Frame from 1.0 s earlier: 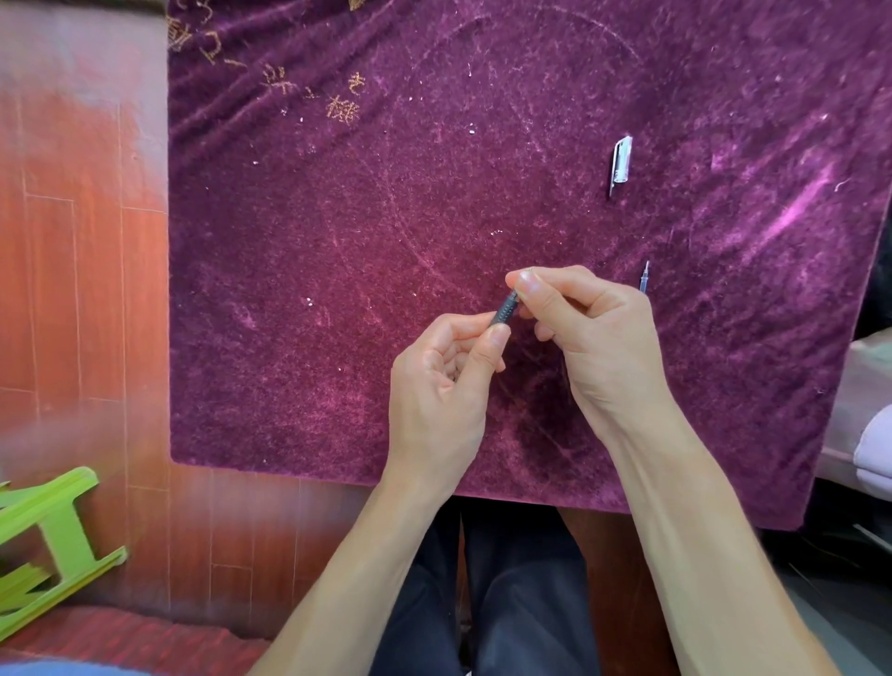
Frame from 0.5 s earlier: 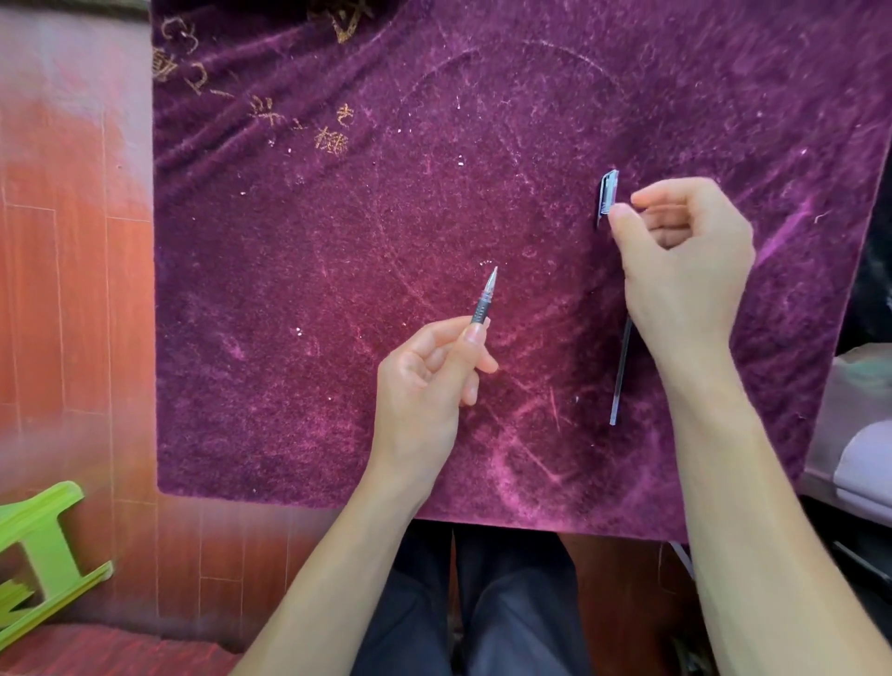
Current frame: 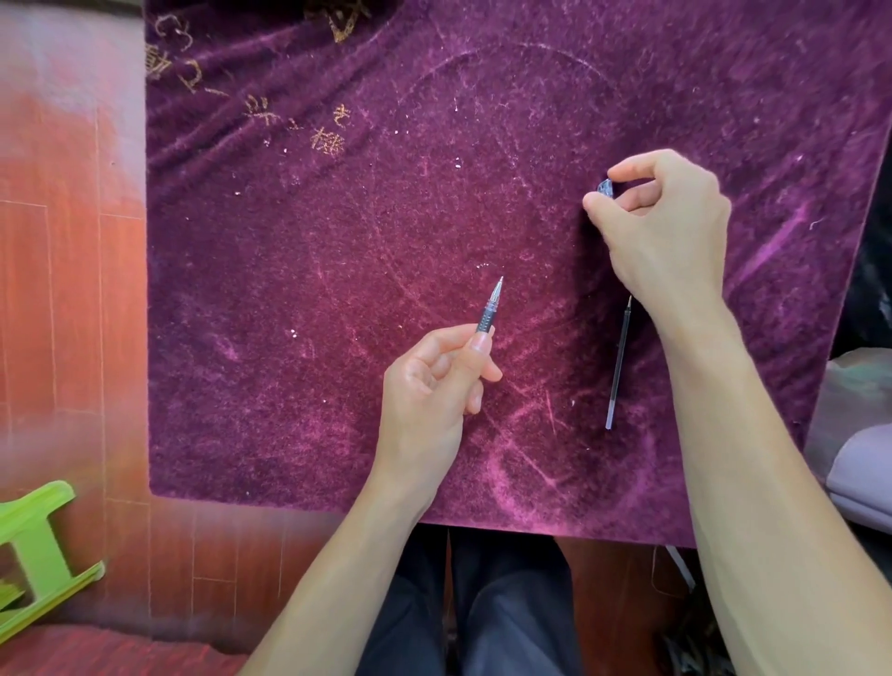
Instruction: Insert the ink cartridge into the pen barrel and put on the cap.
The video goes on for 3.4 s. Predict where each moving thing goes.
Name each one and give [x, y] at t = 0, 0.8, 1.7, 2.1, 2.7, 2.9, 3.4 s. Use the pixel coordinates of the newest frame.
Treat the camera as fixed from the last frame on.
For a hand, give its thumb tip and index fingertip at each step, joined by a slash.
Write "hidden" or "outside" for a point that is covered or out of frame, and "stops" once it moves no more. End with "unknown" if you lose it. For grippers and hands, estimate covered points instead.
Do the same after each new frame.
pen barrel with dark grip: [485, 322] [497, 358] [492, 375] [497, 363] [503, 389] [497, 375] [491, 346]
clear pen cap with clip: [605, 191] [533, 295] [508, 342] [511, 336] [511, 334] [510, 324] [492, 302]
left hand: [478, 339]/[490, 340] [486, 374]/[502, 379] [480, 384]/[506, 380] [484, 373]/[509, 369] [515, 398]/[508, 391] [506, 377]/[508, 372] [499, 350]/[484, 342]
right hand: [594, 192]/[606, 174] [547, 286]/[534, 263] [515, 318]/[511, 305] [519, 310]/[516, 298] [507, 331]/[521, 312] [506, 325]/[520, 311] [543, 375]/[532, 385]

